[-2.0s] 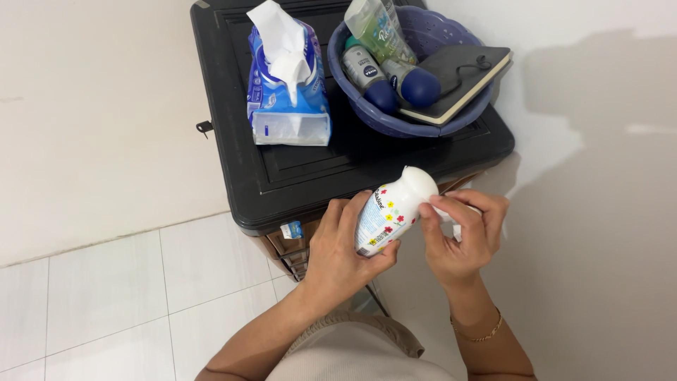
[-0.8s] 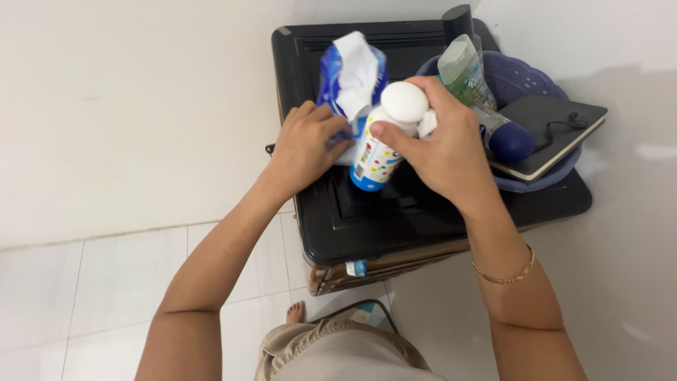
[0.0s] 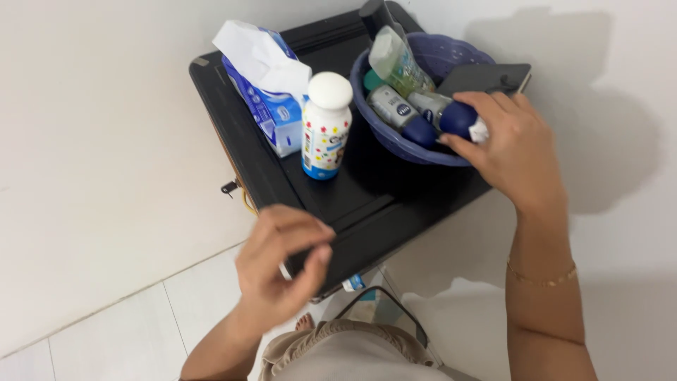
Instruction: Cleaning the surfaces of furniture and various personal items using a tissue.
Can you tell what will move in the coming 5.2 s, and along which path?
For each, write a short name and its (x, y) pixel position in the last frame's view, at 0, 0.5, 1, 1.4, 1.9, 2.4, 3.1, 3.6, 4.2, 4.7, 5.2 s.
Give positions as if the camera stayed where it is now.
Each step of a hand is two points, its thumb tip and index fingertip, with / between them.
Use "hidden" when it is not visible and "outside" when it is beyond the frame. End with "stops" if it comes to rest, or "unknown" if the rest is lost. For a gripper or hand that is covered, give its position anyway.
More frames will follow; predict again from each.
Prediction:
crumpled white tissue: (479, 130) (623, 229) (569, 242) (529, 243) (500, 238) (513, 245) (479, 244) (444, 270) (444, 151) (423, 105) (527, 168)
blue-capped Nivea roll-on deodorant: (444, 112) (543, 235) (480, 254) (475, 286) (497, 273) (492, 243) (492, 256) (470, 252) (360, 201) (343, 178) (354, 188)
blue-capped Nivea roll-on deodorant: (402, 116) (402, 116) (402, 116) (402, 116) (402, 116) (402, 116) (402, 116) (402, 116) (402, 116) (406, 111) (502, 191)
left hand: (326, 242)/(321, 230) (460, 303)/(443, 248) (500, 288)/(485, 271) (492, 302)/(480, 274) (508, 302)/(496, 274) (477, 278)/(482, 255) (471, 272)/(468, 251) (460, 282)/(426, 230) (381, 210)/(349, 180) (361, 191)/(327, 160) (465, 303)/(431, 243)
right hand: (445, 142)/(461, 98) (575, 235)/(564, 199) (583, 254)/(597, 227) (505, 287)/(484, 274) (563, 267)/(524, 231) (481, 289)/(482, 257) (498, 255)/(478, 241) (469, 276)/(452, 257) (430, 167)/(437, 138) (407, 132)/(428, 92) (515, 188)/(513, 150)

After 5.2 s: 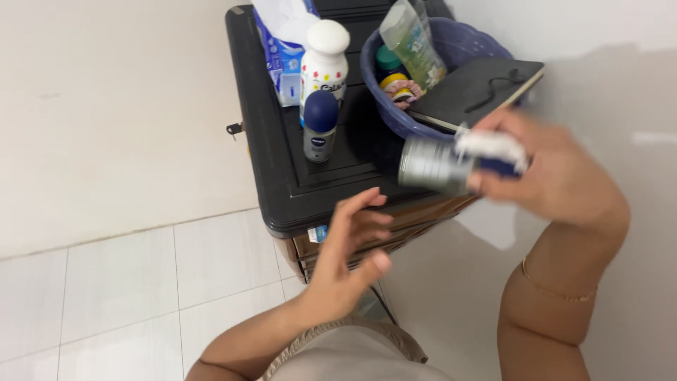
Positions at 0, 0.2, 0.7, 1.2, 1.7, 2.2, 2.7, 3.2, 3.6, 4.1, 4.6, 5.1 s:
crumpled white tissue: (491, 147) (466, 223) (446, 229) (466, 207) (466, 209) (467, 212) (464, 221) (506, 222) (464, 215) (388, 180) (370, 150) (517, 115)
blue-capped Nivea roll-on deodorant: (461, 165) (443, 243) (438, 241) (465, 240) (430, 242) (460, 240) (459, 198) (437, 212) (438, 215) (374, 160) (361, 119) (366, 119)
left hand: (390, 252)/(377, 193) (402, 220)/(425, 233) (443, 256)/(441, 249) (456, 269)/(445, 241) (435, 257)/(432, 224) (443, 263)/(436, 236) (420, 218)/(433, 206) (433, 210)/(438, 193) (442, 233)/(431, 198) (397, 190)/(355, 143) (379, 194)/(345, 144) (407, 230)/(399, 196)
right hand: (475, 165)/(483, 128) (461, 259)/(452, 229) (461, 230)/(443, 219) (494, 226)/(460, 206) (440, 216)/(433, 209) (496, 208)/(459, 212) (441, 224)/(465, 198) (530, 238)/(498, 209) (460, 250)/(465, 206) (361, 185)/(375, 158) (350, 150)/(363, 136) (503, 99)/(510, 122)

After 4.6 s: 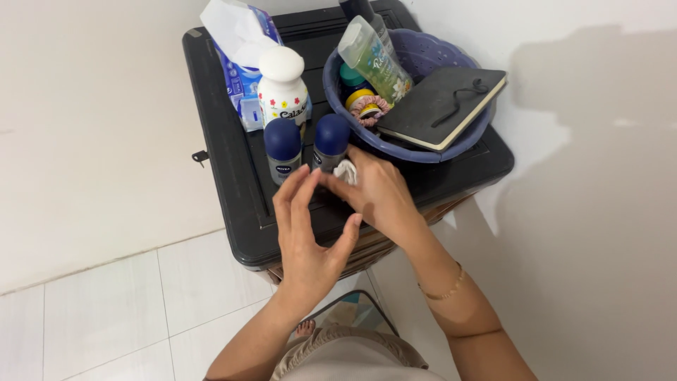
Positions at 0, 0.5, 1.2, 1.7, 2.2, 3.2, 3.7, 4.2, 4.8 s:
crumpled white tissue: (345, 171) (488, 125) (539, 225) (488, 314) (439, 284) (434, 284) (419, 293) (407, 287) (420, 299)
black notebook: (444, 107) (442, 108) (493, 173) (438, 258) (451, 288) (463, 298) (462, 298) (457, 292) (446, 259)
left hand: (357, 218)/(316, 173) (387, 253)/(375, 222) (411, 265)/(424, 239) (406, 290)/(409, 289) (404, 315)/(408, 311) (404, 317)/(408, 308) (400, 321)/(403, 312) (393, 316)/(396, 308) (398, 296)/(404, 289)
right hand: (325, 174)/(337, 157) (472, 110)/(482, 132) (522, 208)/(522, 203) (509, 325)/(497, 295) (431, 300)/(431, 293) (429, 294)/(425, 278) (418, 296)/(416, 279) (402, 296)/(399, 278) (407, 314)/(404, 291)

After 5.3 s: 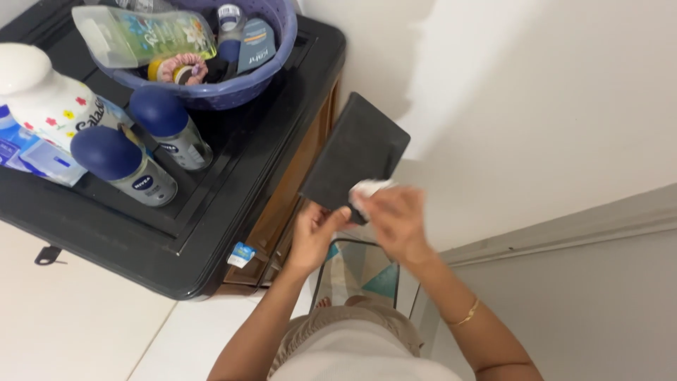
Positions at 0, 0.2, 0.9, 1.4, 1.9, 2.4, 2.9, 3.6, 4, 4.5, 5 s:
crumpled white tissue: (368, 193) (375, 189) (398, 145) (362, 204) (398, 172) (386, 226) (425, 188) (431, 197) (375, 201) (374, 202) (414, 202)
black notebook: (355, 157) (357, 160) (366, 173) (367, 156) (373, 164) (373, 152) (377, 160) (394, 198) (399, 195) (397, 198) (380, 182)
left hand: (346, 210)/(349, 200) (343, 212)/(347, 200) (358, 222)/(360, 212) (352, 211)/(355, 203) (364, 206)/(368, 203) (360, 204)/(362, 201) (357, 209)/(363, 202) (380, 211)/(376, 197) (378, 210)/(376, 189) (373, 215)/(373, 194) (383, 206)/(362, 168)
right hand: (373, 213)/(357, 197) (377, 208)/(363, 192) (402, 151)/(396, 133) (367, 217)/(358, 200) (401, 182)/(395, 165) (392, 233)/(383, 226) (431, 182)/(431, 172) (418, 201)/(416, 180) (388, 216)/(376, 197) (392, 217)/(376, 199) (406, 211)/(405, 195)

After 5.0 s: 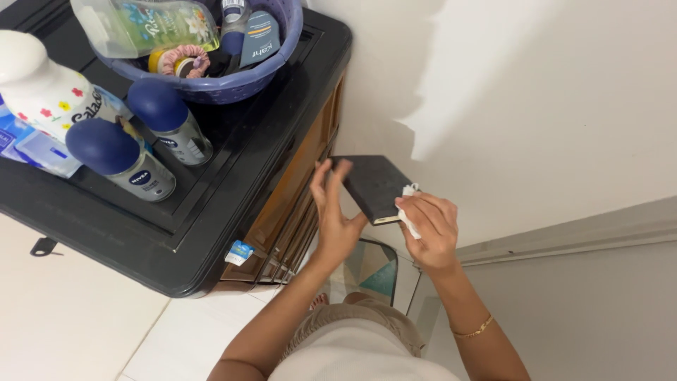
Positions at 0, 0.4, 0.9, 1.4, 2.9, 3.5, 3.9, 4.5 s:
crumpled white tissue: (408, 208) (375, 225) (333, 238) (353, 170) (402, 179) (378, 190) (367, 200) (396, 166)
black notebook: (374, 187) (356, 189) (363, 192) (364, 215) (372, 221) (372, 205) (377, 195) (366, 202)
left hand: (377, 211)/(357, 173) (312, 182)/(366, 179) (321, 183)/(378, 183) (341, 190)/(381, 192) (377, 230)/(380, 214) (364, 219)/(366, 194) (360, 222)/(361, 197) (367, 210)/(364, 196)
right hand: (400, 216)/(399, 201) (378, 239)/(369, 220) (339, 255)/(328, 229) (362, 194)/(349, 164) (407, 177)/(399, 177) (388, 206)/(379, 205) (375, 225)/(365, 218) (407, 175)/(403, 167)

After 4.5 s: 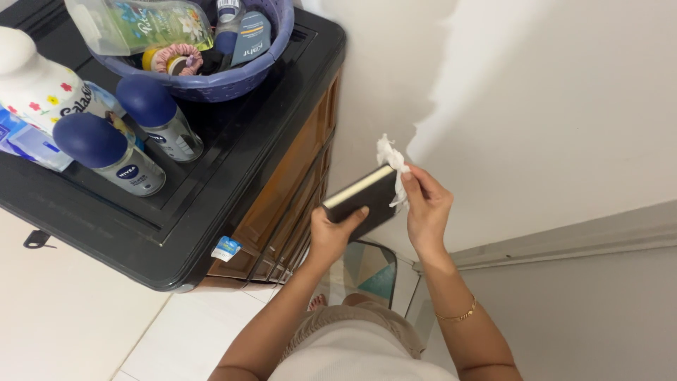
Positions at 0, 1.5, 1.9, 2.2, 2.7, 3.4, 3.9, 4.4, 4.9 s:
crumpled white tissue: (394, 165) hidden (438, 226) (435, 232) (424, 225) (405, 214) (435, 223) (432, 225) (420, 226)
black notebook: (363, 201) (369, 208) (371, 200) (374, 202) (379, 205) (371, 210) (364, 204) (372, 207) (378, 211)
left hand: (363, 209)/(361, 195) (363, 197)/(361, 176) (315, 177)/(347, 166) (324, 177)/(355, 165) (361, 193)/(349, 160) (385, 220)/(351, 156) (310, 183)/(346, 164) (324, 188)/(351, 169) (370, 211)/(354, 159)
right hand: (404, 175)/(401, 166) (375, 212)/(380, 203) (426, 205)/(419, 190) (427, 207)/(416, 190) (419, 207)/(412, 199) (391, 204)/(388, 201) (431, 198)/(420, 195) (429, 199)/(418, 196) (415, 214)/(401, 200)

